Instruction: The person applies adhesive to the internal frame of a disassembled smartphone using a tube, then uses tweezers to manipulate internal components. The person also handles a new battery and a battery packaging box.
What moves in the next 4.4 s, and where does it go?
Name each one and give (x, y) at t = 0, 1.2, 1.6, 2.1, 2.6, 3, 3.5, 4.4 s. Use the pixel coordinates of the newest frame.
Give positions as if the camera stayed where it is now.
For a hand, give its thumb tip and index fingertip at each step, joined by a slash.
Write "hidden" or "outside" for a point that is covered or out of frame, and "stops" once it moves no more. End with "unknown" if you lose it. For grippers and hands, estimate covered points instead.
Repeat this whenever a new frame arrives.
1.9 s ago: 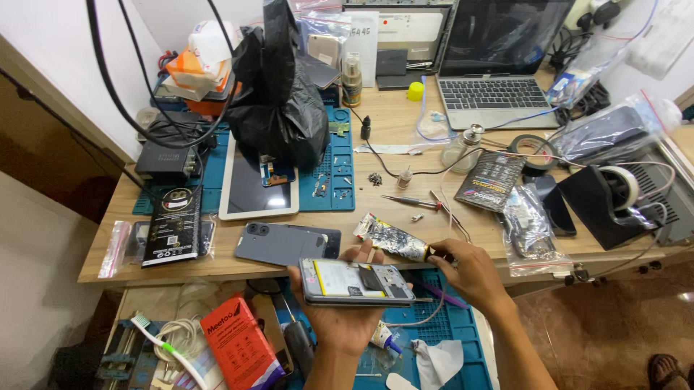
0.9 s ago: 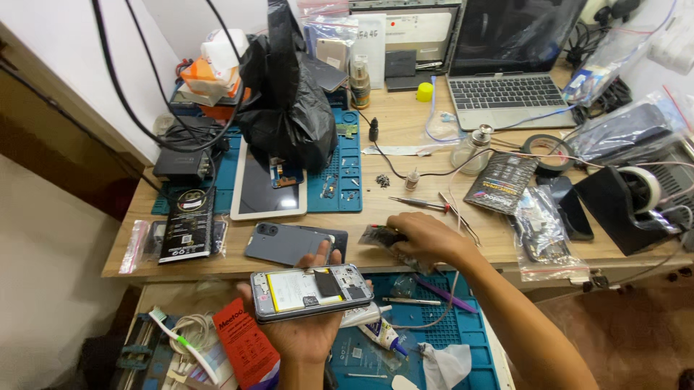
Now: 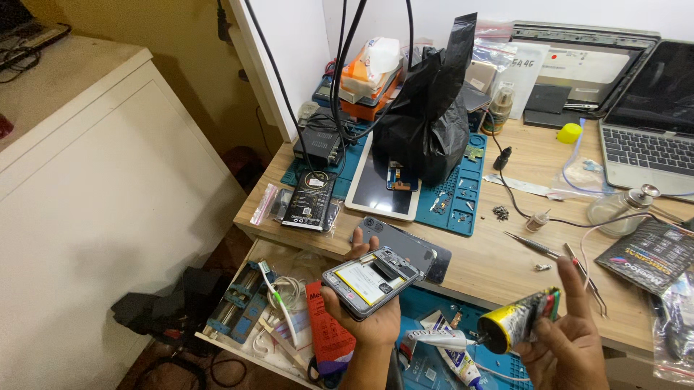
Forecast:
opened smartphone with exposed battery: (370, 281) (338, 280) (339, 282) (343, 281) (348, 283) (355, 284) (356, 286) (359, 289)
yellow and black adhesive tube: (518, 321) (432, 334) (429, 330) (430, 328) (432, 327) (431, 323) (435, 323) (442, 314)
left hand: (323, 289)/(361, 248) (303, 312)/(329, 252) (307, 312)/(331, 253) (311, 312)/(335, 254) (313, 312)/(341, 255) (317, 312)/(348, 255) (318, 315)/(349, 257) (320, 318)/(354, 258)
right hand: (537, 323)/(565, 260) (436, 341)/(431, 314) (435, 337)/(430, 312) (435, 333)/(433, 310) (437, 331)/(436, 308) (437, 329)/(435, 306) (443, 330)/(441, 307) (452, 321)/(448, 300)

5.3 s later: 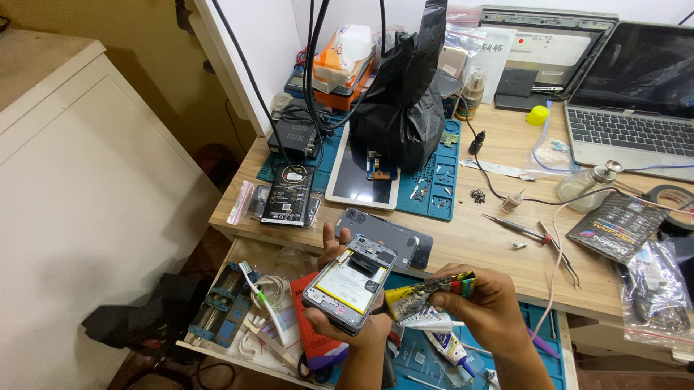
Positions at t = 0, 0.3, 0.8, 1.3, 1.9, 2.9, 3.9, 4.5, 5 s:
opened smartphone with exposed battery: (349, 284) (350, 283) (355, 286) (357, 289) (358, 291) (361, 293) (357, 296) stops
yellow and black adhesive tube: (425, 294) (427, 293) (430, 291) (433, 289) (439, 285) (446, 278) (453, 272) stops
right hand: (434, 299)/(431, 287) (436, 297)/(431, 285) (440, 296)/(435, 283) (444, 294)/(439, 282) (445, 289)/(445, 281) (453, 286)/(450, 273) (460, 278)/(458, 271) stops

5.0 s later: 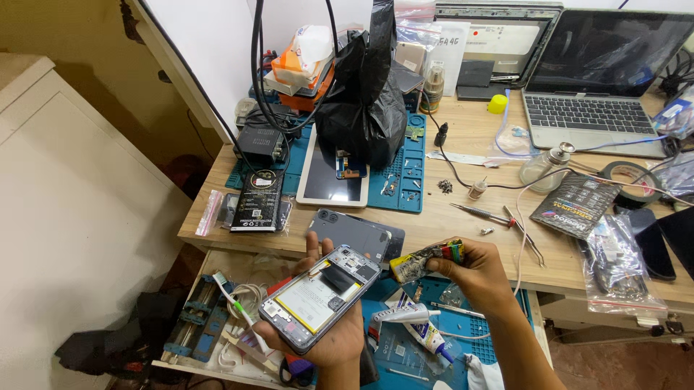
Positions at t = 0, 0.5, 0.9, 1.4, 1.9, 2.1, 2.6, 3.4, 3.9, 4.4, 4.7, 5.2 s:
opened smartphone with exposed battery: (320, 298) (319, 299) (325, 290) (349, 280) (376, 279) (378, 278) (378, 278) (384, 275) (373, 274) (357, 272) (347, 271) (336, 268)
yellow and black adhesive tube: (424, 261) (427, 260) (474, 226) (461, 245) (463, 240) (463, 240) (463, 240) (463, 240) (463, 240) (458, 246) (467, 239) (471, 280)
left hand: (259, 325)/(309, 257) (255, 325)/(306, 260) (254, 301)/(315, 253) (282, 266)/(346, 244) (318, 252)/(390, 236) (325, 251)/(396, 235) (317, 253)/(393, 231) (393, 308)/(370, 243) (370, 292)/(362, 244) (346, 285)/(350, 245) (321, 277)/(345, 242) (305, 273)/(338, 238)
right hand: (430, 266)/(426, 258) (432, 265)/(428, 257) (481, 228)/(484, 225) (458, 230)/(464, 206) (405, 324)/(384, 230) (404, 325)/(383, 227) (407, 320)/(386, 228) (405, 318)/(401, 225) (451, 246)/(453, 200) (462, 221)/(466, 221) (491, 224)/(469, 199) (514, 281)/(477, 258)

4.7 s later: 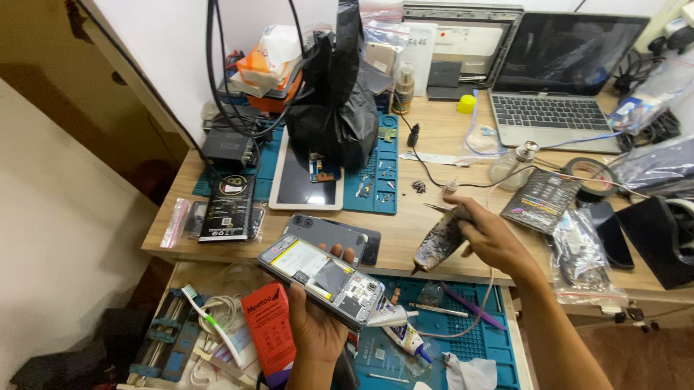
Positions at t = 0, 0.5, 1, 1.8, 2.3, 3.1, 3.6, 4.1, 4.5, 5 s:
opened smartphone with exposed battery: (321, 280) (310, 277) (300, 282) (293, 289) (285, 291) (303, 268) (301, 263) (295, 265) (299, 269) (301, 270)
yellow and black adhesive tube: (441, 239) (445, 281) (448, 319) (433, 356) (428, 351) (432, 341) (432, 322) (425, 316) stops
left hand: (294, 287)/(319, 249) (277, 285)/(311, 245) (263, 297)/(301, 242) (255, 313)/(293, 244) (250, 317)/(281, 252) (263, 285)/(303, 222) (269, 282)/(289, 222) (272, 286)/(291, 232) (276, 287)/(295, 234) (276, 289)/(297, 234)
right hand: (463, 224)/(441, 200) (486, 281)/(451, 259) (458, 329)/(449, 299) (443, 364)/(439, 330) (436, 358)/(433, 325) (442, 342)/(436, 318) (445, 322)/(441, 301) (435, 323)/(432, 297) (428, 320)/(427, 297) (422, 320)/(424, 297)

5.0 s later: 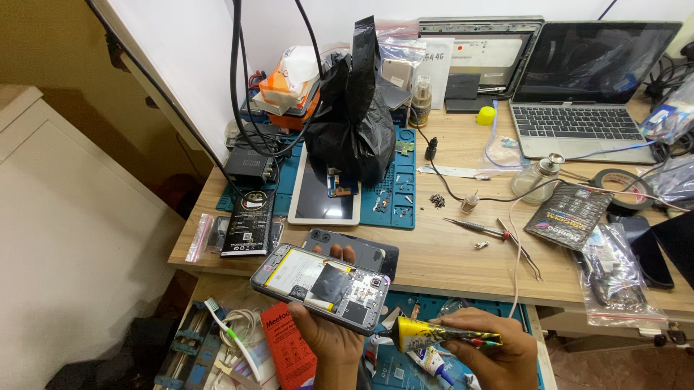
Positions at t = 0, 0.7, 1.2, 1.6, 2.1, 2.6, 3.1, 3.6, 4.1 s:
opened smartphone with exposed battery: (320, 287) (323, 288) (323, 289) (323, 289) (324, 289) (325, 289) (331, 292) (342, 243) (417, 152)
yellow and black adhesive tube: (441, 335) (441, 334) (440, 332) (441, 331) (442, 328) (445, 332) (472, 326) (490, 330) (501, 334)
left hand: (296, 307)/(316, 251) (296, 307)/(317, 252) (294, 309)/(318, 252) (294, 309)/(319, 253) (296, 308)/(321, 252) (295, 307)/(322, 250) (288, 300)/(337, 246) (291, 252)/(363, 195) (354, 163)/(465, 92)
right hand: (444, 340)/(445, 317) (445, 339)/(446, 314) (446, 336)/(446, 314) (447, 334)/(446, 315) (449, 332)/(448, 312) (453, 338)/(452, 317) (482, 329)/(480, 314) (500, 337)/(499, 316) (515, 342)/(512, 320)

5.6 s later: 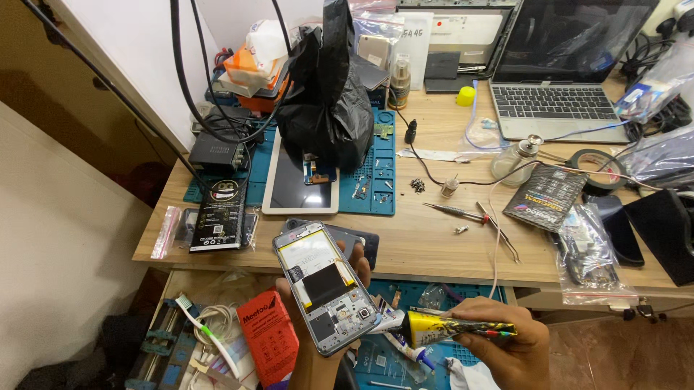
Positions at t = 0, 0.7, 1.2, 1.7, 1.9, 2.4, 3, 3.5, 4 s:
yellow and black adhesive tube: (452, 328) (447, 334) (445, 339) (444, 338) (444, 337) (448, 335) (449, 334) (452, 331) (482, 277)
left hand: (279, 282)/(340, 246) (274, 291)/(336, 247) (276, 294)/(342, 250) (280, 294)/(345, 251) (280, 296)/(345, 253) (290, 297)/(348, 253) (295, 290)/(353, 251) (299, 292)/(354, 252) (280, 291)/(344, 256)
right hand: (458, 334)/(458, 311) (454, 336)/(453, 312) (449, 345)/(446, 321) (447, 344)/(445, 318) (448, 345)/(447, 318) (452, 340)/(450, 321) (456, 337)/(452, 318) (457, 338)/(457, 314) (489, 286)/(486, 269)

